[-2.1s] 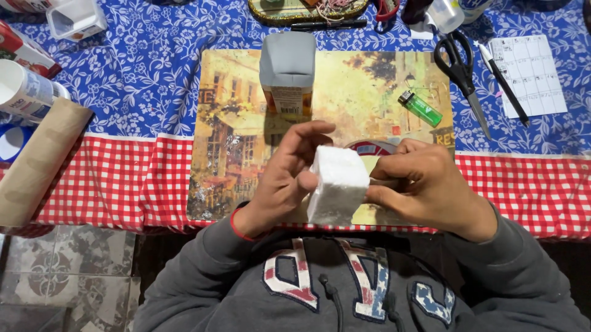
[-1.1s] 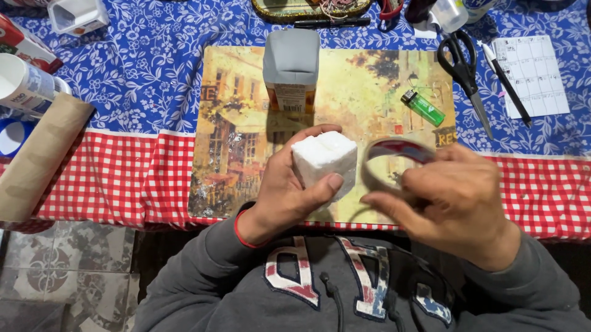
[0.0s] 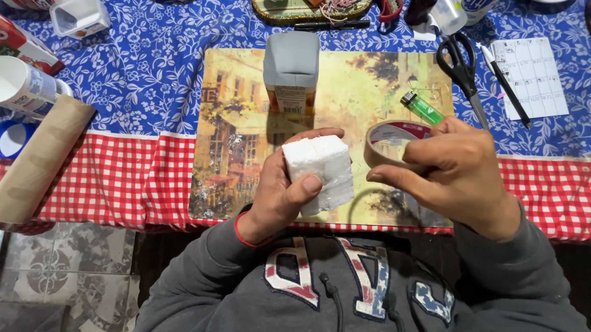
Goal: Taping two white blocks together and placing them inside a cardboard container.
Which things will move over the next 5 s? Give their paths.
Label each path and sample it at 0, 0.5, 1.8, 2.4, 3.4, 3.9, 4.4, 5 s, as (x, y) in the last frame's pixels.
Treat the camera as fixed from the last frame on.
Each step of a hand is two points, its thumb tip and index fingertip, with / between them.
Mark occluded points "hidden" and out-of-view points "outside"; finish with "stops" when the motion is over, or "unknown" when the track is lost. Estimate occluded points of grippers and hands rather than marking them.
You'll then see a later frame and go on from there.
pair of white foam blocks: (319, 172) (326, 172) (316, 150) (327, 156) (330, 170) (337, 159) (330, 158) (318, 161)
roll of clear tape: (399, 148) (379, 153) (380, 172) (394, 154) (378, 149) (390, 150) (388, 148) (406, 147)
left hand: (317, 181)/(335, 133) (317, 184)/(334, 127) (333, 180)/(318, 129) (331, 177)/(323, 132) (307, 181)/(333, 135) (306, 155)/(333, 135) (331, 172)/(335, 143) (330, 179)/(329, 143)
right hand: (374, 176)/(403, 177) (362, 185)/(376, 179) (367, 206)/(384, 201) (375, 189)/(409, 185) (360, 178)/(384, 169) (358, 182)/(381, 172) (364, 176)/(385, 172) (389, 183)/(420, 176)

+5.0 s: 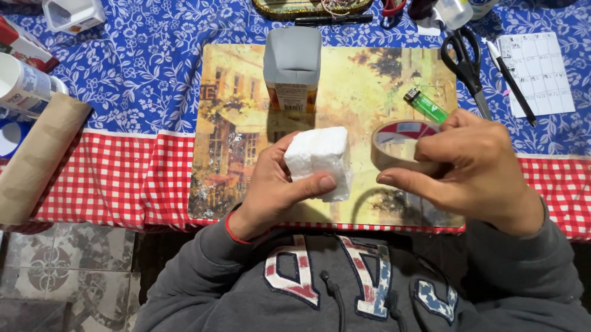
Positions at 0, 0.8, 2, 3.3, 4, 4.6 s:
pair of white foam blocks: (319, 160) (334, 166) (317, 168) (325, 168) (320, 157) (322, 167)
roll of clear tape: (406, 148) (384, 149) (395, 152) (380, 159) (381, 175) (387, 157)
left hand: (330, 179)/(329, 143) (309, 175)/(327, 146) (321, 192)/(329, 138) (307, 190)/(330, 135) (340, 184)/(327, 141) (332, 195)/(335, 150)
right hand: (389, 183)/(421, 176) (364, 186)/(385, 175) (384, 178)/(409, 175) (358, 185)/(368, 171) (367, 197)/(377, 195) (376, 183)/(394, 176)

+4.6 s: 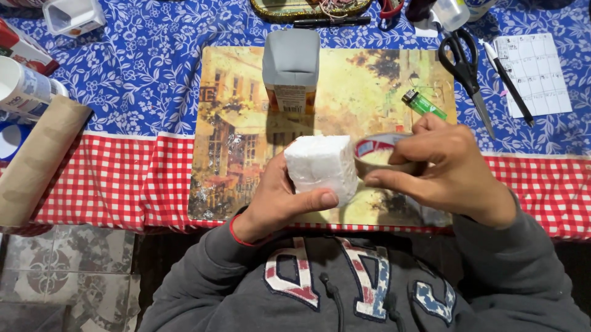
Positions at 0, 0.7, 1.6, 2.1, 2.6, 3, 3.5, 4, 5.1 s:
pair of white foam blocks: (321, 168) (334, 162) (319, 166) (323, 168) (333, 154) (322, 155) (327, 163) (320, 148) (328, 157)
roll of clear tape: (387, 157) (386, 152) (394, 143) (379, 146) (394, 141) (383, 165) (389, 155) (407, 154) (382, 153)
left hand: (332, 195)/(334, 150) (324, 186)/(325, 138) (325, 202)/(327, 138) (320, 205)/(333, 141) (311, 176)/(323, 132) (346, 190)/(330, 132) (337, 196)/(339, 145) (318, 169)/(332, 136) (347, 195)/(332, 131)
right hand: (375, 183)/(394, 176) (361, 194)/(391, 187) (382, 171)/(395, 162) (362, 173)/(373, 166) (368, 179)/(397, 175) (368, 192)/(382, 182) (375, 189)/(396, 180) (394, 178)/(407, 174) (357, 187)/(379, 183)

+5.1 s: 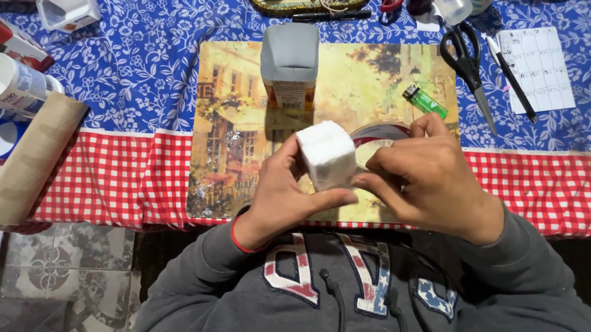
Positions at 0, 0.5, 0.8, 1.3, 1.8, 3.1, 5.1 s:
pair of white foam blocks: (327, 155) (323, 155) (323, 155) (327, 152) (313, 147) (331, 149) (308, 136)
roll of clear tape: (380, 151) (381, 144) (376, 149) (380, 157) (380, 155) (386, 148) (357, 152)
black-handled scissors: (470, 76) (470, 76) (470, 76) (470, 76) (470, 76) (470, 76) (478, 276)
left hand: (345, 193)/(331, 129) (333, 184)/(336, 142) (330, 176)/(331, 140) (347, 184)/(331, 123) (331, 177)/(329, 137) (324, 171)/(332, 143) (321, 150)/(319, 139)
right hand: (356, 186)/(378, 181) (369, 178)/(386, 165) (357, 176)/(381, 166) (351, 180)/(368, 173) (362, 193)/(395, 182) (361, 177)/(391, 172) (520, 264)/(506, 253)

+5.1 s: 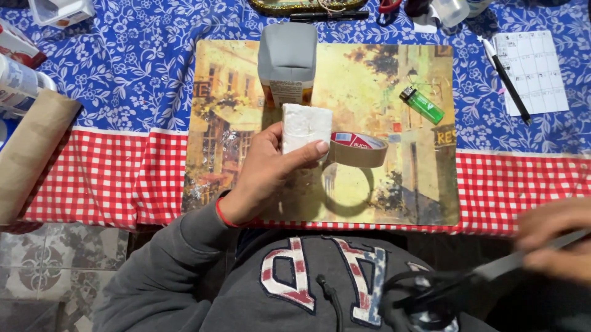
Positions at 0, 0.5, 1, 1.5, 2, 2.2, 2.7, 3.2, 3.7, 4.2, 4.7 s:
pair of white foam blocks: (307, 132) (306, 129) (305, 123) (306, 123) (315, 130) (326, 143) (310, 139) (316, 145) (356, 171) (352, 179) (338, 185)
roll of clear tape: (357, 149) (366, 143) (367, 136) (373, 135) (377, 139) (389, 152) (392, 169) stops
black-handled scissors: (476, 275) (405, 210) (374, 218) (360, 207) (359, 203) (361, 193) (371, 207) (474, 145) (480, 141) stops
left hand: (320, 146)/(317, 135) (319, 138)/(323, 127) (321, 131)/(324, 121) (323, 129)/(325, 117) (331, 138)/(328, 128) (342, 153)/(338, 143) (327, 150)/(324, 136) (328, 176)/(322, 132) (365, 213)/(352, 146) (353, 216)/(360, 160) (361, 208)/(351, 134)
right hand: (518, 263)/(504, 252) (383, 237)/(370, 229) (398, 257)/(356, 239) (374, 244)/(341, 229) (363, 233)/(339, 220) (355, 220)/(339, 211) (366, 235)/(355, 217) (472, 186)/(501, 149) (364, 197)/(373, 138) (375, 171)/(346, 160) (382, 181)/(367, 128)

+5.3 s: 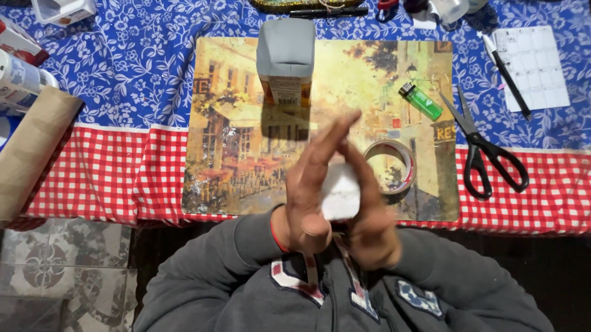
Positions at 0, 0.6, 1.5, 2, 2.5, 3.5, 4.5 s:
pair of white foam blocks: (339, 192) (357, 183) (370, 183) (337, 179) (344, 171) (304, 146) (309, 167)
left hand: (313, 216)/(340, 118) (333, 187)/(351, 92) (357, 173)/(360, 120) (302, 127)/(348, 152) (321, 134)/(354, 157) (310, 153)/(300, 128) (333, 200)/(323, 126)
right hand: (404, 206)/(354, 143) (410, 202)/(367, 124) (452, 174)/(386, 150) (350, 237)/(348, 168) (348, 226)/(339, 178) (388, 206)/(392, 180) (385, 204)/(377, 198)

